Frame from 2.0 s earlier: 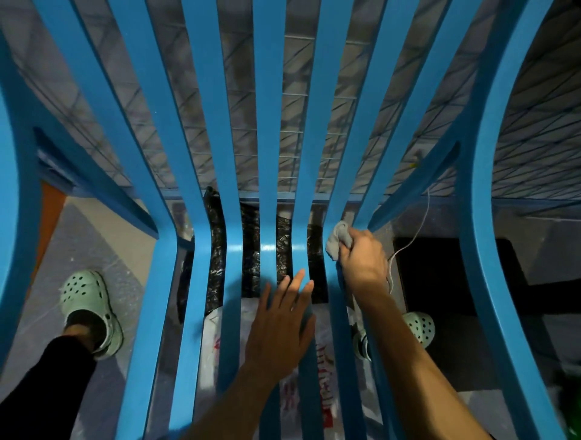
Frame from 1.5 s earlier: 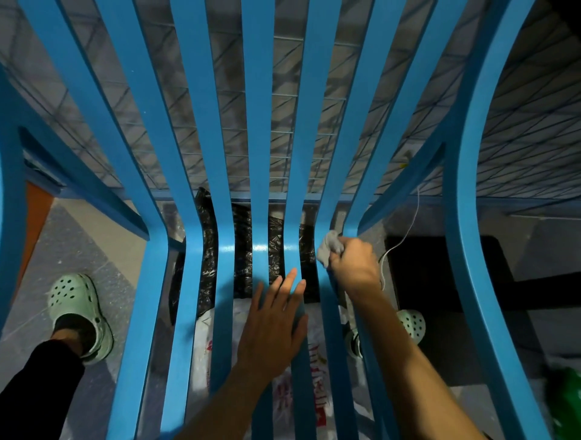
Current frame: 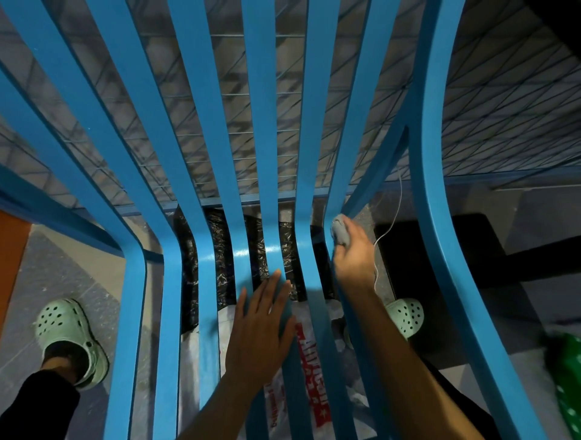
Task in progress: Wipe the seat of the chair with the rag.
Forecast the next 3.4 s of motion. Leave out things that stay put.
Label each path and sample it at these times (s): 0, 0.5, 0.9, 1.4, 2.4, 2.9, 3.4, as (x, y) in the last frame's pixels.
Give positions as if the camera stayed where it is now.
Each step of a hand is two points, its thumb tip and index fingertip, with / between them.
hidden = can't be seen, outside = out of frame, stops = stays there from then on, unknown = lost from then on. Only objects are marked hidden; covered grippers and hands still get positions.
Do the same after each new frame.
grey rag: (340, 231) (332, 234) (345, 282) (380, 406) (344, 284) (385, 414) (373, 310)
right hand: (340, 242)/(346, 218) (322, 232)/(340, 220) (334, 286)/(340, 284) (372, 416)/(388, 383) (338, 288)/(346, 275) (375, 420)/(383, 388) (371, 304)/(366, 310)

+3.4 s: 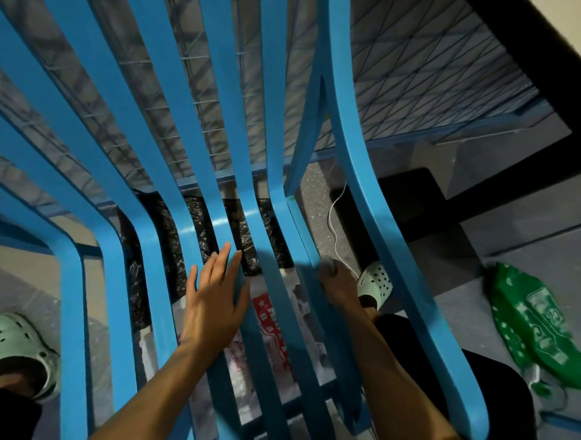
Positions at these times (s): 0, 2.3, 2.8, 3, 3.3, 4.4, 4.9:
grey rag: (325, 267) (306, 219) (346, 313) (346, 314) (347, 315) (299, 204) (338, 296)
left hand: (246, 284)/(236, 254) (245, 267)/(238, 242) stops
right hand: (322, 262)/(319, 268) (305, 225)/(308, 222) (349, 317)/(349, 316) unknown

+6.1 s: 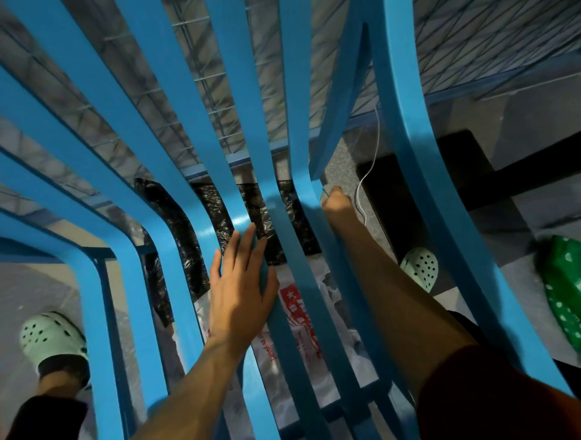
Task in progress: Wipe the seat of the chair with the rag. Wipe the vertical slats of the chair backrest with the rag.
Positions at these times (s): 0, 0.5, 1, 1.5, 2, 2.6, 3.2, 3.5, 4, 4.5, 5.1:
grey rag: (326, 192) (330, 205) (373, 241) outside outside outside outside (72, 231) hidden outside outside
left hand: (270, 271)/(260, 237) (270, 270)/(260, 235) (248, 281)/(250, 245) unknown
right hand: (332, 193)/(330, 196) (332, 205)/(331, 210) (370, 252)/(371, 226) outside outside (17, 254)/outside outside (102, 233)/(93, 241) unknown

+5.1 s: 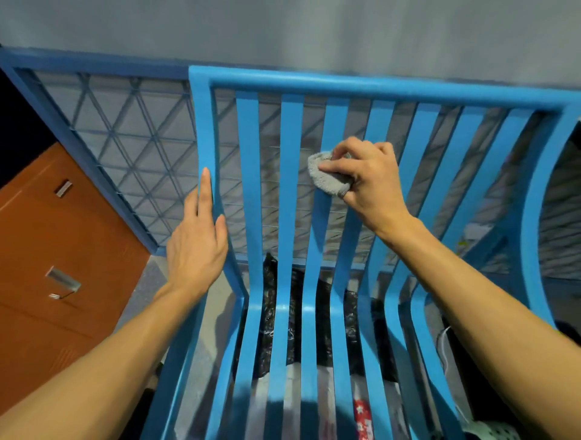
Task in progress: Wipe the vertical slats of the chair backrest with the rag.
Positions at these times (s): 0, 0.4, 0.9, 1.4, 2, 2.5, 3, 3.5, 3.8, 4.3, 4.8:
grey rag: (328, 173) (309, 261) (312, 274) (386, 133) (347, 259) (392, 219) (413, 176) (379, 264) (368, 292) (477, 145) (423, 254)
left hand: (220, 214)/(202, 170) (223, 219)/(204, 170) (217, 219)/(196, 170) (344, 111)/(355, 55) (365, 111)/(357, 71) (362, 113)/(364, 70) (405, 114)/(409, 70) (407, 115)/(405, 78) (421, 111)/(417, 70) (487, 89)/(470, 82) (464, 118)/(460, 81)
right hand: (330, 176)/(322, 167) (319, 273)/(306, 263) (324, 287)/(310, 275) (389, 147)/(386, 117) (348, 267)/(345, 251) (392, 227)/(391, 209) (409, 181)/(413, 168) (371, 269)/(374, 263) (372, 301)/(366, 292) (478, 137)/(487, 126) (426, 254)/(428, 242)

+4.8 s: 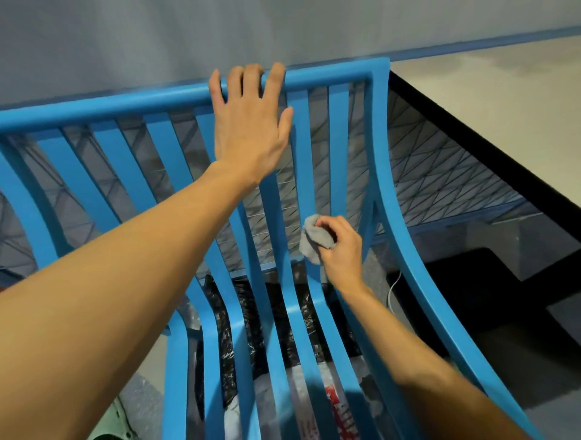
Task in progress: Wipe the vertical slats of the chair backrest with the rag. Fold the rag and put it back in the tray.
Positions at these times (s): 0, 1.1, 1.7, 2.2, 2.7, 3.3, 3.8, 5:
grey rag: (315, 239) (338, 161) (335, 256) (327, 302) (292, 433) outside outside outside
left hand: (287, 106)/(272, 71) (286, 107)/(277, 66) (283, 107)/(276, 67) (277, 134)/(276, 72) (276, 430)/(268, 410) outside outside outside
right hand: (319, 238)/(315, 226) (350, 160)/(345, 153) (349, 265)/(340, 253) (327, 301)/(329, 294) (293, 404)/(284, 387) outside outside outside

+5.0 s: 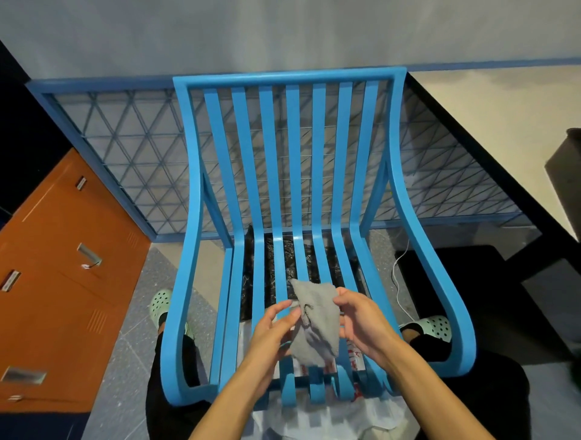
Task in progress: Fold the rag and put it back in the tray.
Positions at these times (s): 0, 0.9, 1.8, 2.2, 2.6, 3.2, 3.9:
grey rag: (315, 322) (327, 311) (319, 322) (318, 321) (324, 328) (345, 247) outside
left hand: (303, 312)/(302, 305) (313, 304)/(317, 301) (315, 331)/(312, 320) (310, 327)/(302, 307) (310, 332)/(294, 300) (317, 250)/(304, 225) outside/(577, 52)
right hand: (332, 297)/(319, 299) (332, 303)/(325, 298) (326, 317)/(320, 297) (334, 311)/(329, 297) (343, 332)/(337, 301) (355, 245)/(347, 220) outside

